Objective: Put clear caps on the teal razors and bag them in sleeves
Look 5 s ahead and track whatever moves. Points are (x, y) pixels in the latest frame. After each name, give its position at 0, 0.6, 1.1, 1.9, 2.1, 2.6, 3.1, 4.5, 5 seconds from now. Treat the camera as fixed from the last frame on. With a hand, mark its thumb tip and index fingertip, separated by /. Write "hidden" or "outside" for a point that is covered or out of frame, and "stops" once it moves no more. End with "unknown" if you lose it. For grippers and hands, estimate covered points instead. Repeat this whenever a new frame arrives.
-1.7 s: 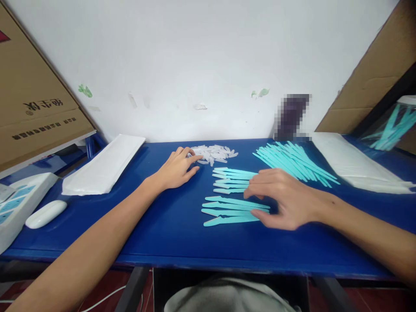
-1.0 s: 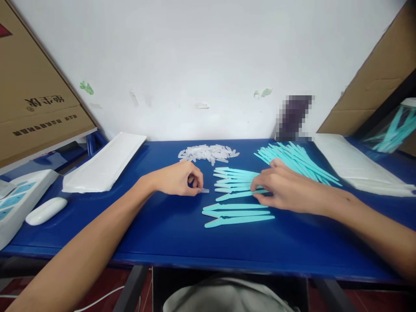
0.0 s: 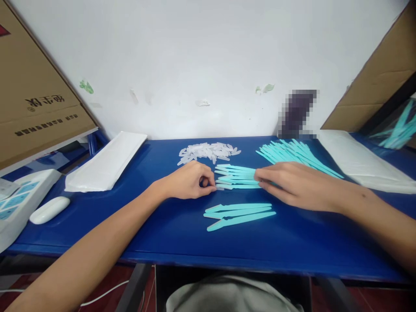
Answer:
teal razor: (239, 207) (239, 207) (239, 207) (239, 207) (239, 207) (241, 204) (244, 203) (245, 196) (245, 196)
clear razor cap: hidden hidden hidden hidden (187, 160) (204, 176) (213, 167) (211, 195) (212, 195)
left hand: (215, 191)/(212, 192) (215, 191)/(213, 193) (215, 191)/(212, 194) (186, 154)/(184, 155) (188, 161)/(187, 160) (201, 177)/(206, 176) (205, 169)/(218, 170) (212, 200)/(209, 198) (215, 202)/(204, 198)
right hand: (262, 186)/(268, 190) (262, 188)/(272, 194) (261, 190)/(268, 195) (254, 201)/(254, 202) (253, 205)/(251, 209) (263, 207)/(261, 206) (258, 202)/(260, 205) (263, 195)/(267, 202) (264, 195)/(265, 203)

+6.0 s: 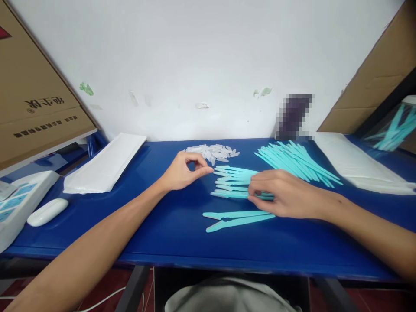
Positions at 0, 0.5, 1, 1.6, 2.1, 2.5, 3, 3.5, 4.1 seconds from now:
teal razor: (236, 214) (236, 214) (238, 213) (246, 195) (249, 196) (246, 197) stops
clear razor cap: hidden (182, 163) (183, 161) (211, 196) (215, 195) (219, 196) (218, 194) (222, 191) (222, 191)
left hand: (214, 171)/(205, 174) (178, 151)/(186, 146) (180, 163)/(178, 166) (208, 198)/(205, 197) (211, 196)/(207, 196) (218, 200)/(211, 200) (217, 180)/(206, 184) (218, 179)/(206, 187) (221, 180)/(208, 188)
right hand: (253, 196)/(257, 203) (253, 178)/(253, 179) (249, 211)/(249, 212) (262, 200)/(265, 202) (265, 201)/(269, 205) (259, 200)/(263, 207) (253, 194)/(256, 200) (253, 185)/(256, 189) (253, 179)/(256, 183)

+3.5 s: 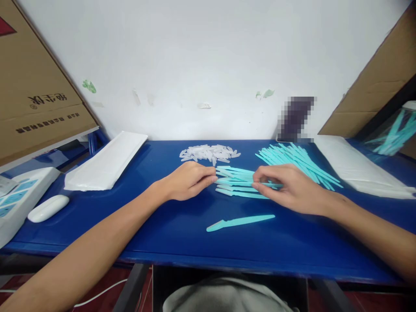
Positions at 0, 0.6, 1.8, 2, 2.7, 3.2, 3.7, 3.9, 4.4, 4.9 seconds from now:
teal razor: (240, 221) (240, 221) (241, 199) (244, 194) (243, 200) (245, 195) (245, 196) (245, 192) (244, 187) hidden
clear razor cap: hidden hidden (198, 175) (202, 197) (212, 197) (224, 196) (229, 202) (233, 199) (229, 193) hidden
bunch of capped teal razors: (242, 181) (243, 181) (241, 180) (241, 180) (241, 180) (241, 180) (243, 182) (244, 183) (240, 181) (248, 174)
left hand: (219, 179)/(207, 187) (222, 180)/(209, 188) (196, 177)/(195, 178) (201, 199)/(199, 196) (214, 203)/(205, 199) (223, 182)/(221, 181) (204, 173)/(211, 160) (204, 173)/(211, 160) (201, 167)/(208, 159) (146, 148)/(130, 132)
right hand: (254, 185)/(258, 190) (255, 179)/(257, 184) (254, 199)/(256, 206) (256, 192)/(260, 198) (256, 201)/(258, 207) (255, 191)/(259, 195) (249, 198)/(241, 167) (250, 193)/(241, 171) (256, 186)/(247, 183) (252, 180)/(248, 178)

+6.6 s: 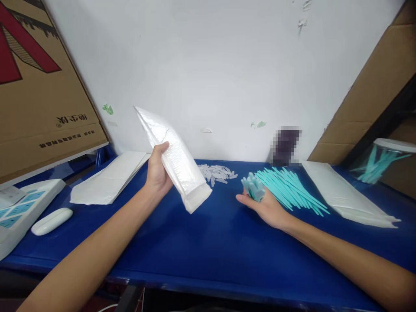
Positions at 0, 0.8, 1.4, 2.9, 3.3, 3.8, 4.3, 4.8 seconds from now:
bunch of capped teal razors: (255, 188) (248, 186) (238, 155) hidden hidden hidden hidden hidden
white padded sleeve: (174, 159) (203, 178) (197, 185) (345, 189) (342, 187) stops
bunch of uncapped teal razors: hidden hidden hidden hidden hidden (276, 182) (276, 177) (223, 204)
left hand: (170, 143)/(176, 144) (210, 176)/(210, 171) (190, 179)/(195, 168) (312, 281)/(338, 309) (177, 160)/(176, 160) (174, 166)/(175, 169) (176, 165)/(177, 169) (200, 184)/(204, 181)
right hand: (236, 195)/(254, 201) (251, 192)/(247, 192) (216, 137)/(225, 141) (324, 172)/(328, 170) (270, 173)/(279, 175) (267, 187)/(278, 189) (275, 183)/(282, 188) (232, 213)/(233, 209)

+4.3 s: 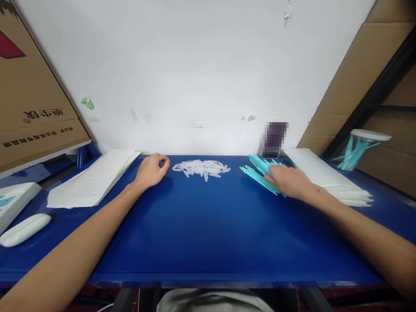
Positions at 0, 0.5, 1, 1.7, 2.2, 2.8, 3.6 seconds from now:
bunch of uncapped teal razors: (266, 169) (217, 198) (218, 202) (217, 202) (219, 201) (216, 204) (217, 205)
left hand: (168, 162)/(169, 166) (193, 179)/(197, 177) (210, 207)/(218, 193) (208, 216)/(218, 188) (209, 210)/(218, 190) (205, 214)/(216, 190) (210, 219)/(210, 212)
right hand: (265, 174)/(272, 179) (226, 206)/(227, 202) (222, 212)/(220, 193) (229, 210)/(231, 210) (228, 217)/(227, 218) (226, 222)/(219, 220) (227, 207)/(222, 209)

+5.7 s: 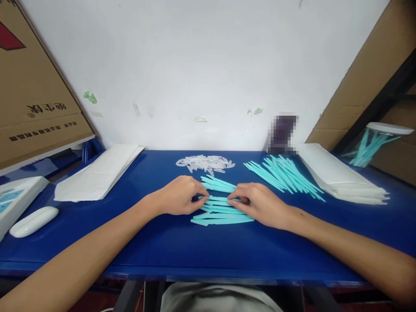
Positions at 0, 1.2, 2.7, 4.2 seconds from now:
teal razor: hidden (225, 183) (251, 181) hidden
left hand: (209, 199)/(204, 206) (197, 185)/(208, 179) (201, 189)/(211, 191) (212, 209)/(222, 189)
right hand: (229, 202)/(229, 204) (231, 194)/(228, 187) (268, 185)/(273, 191) (233, 208)/(243, 211)

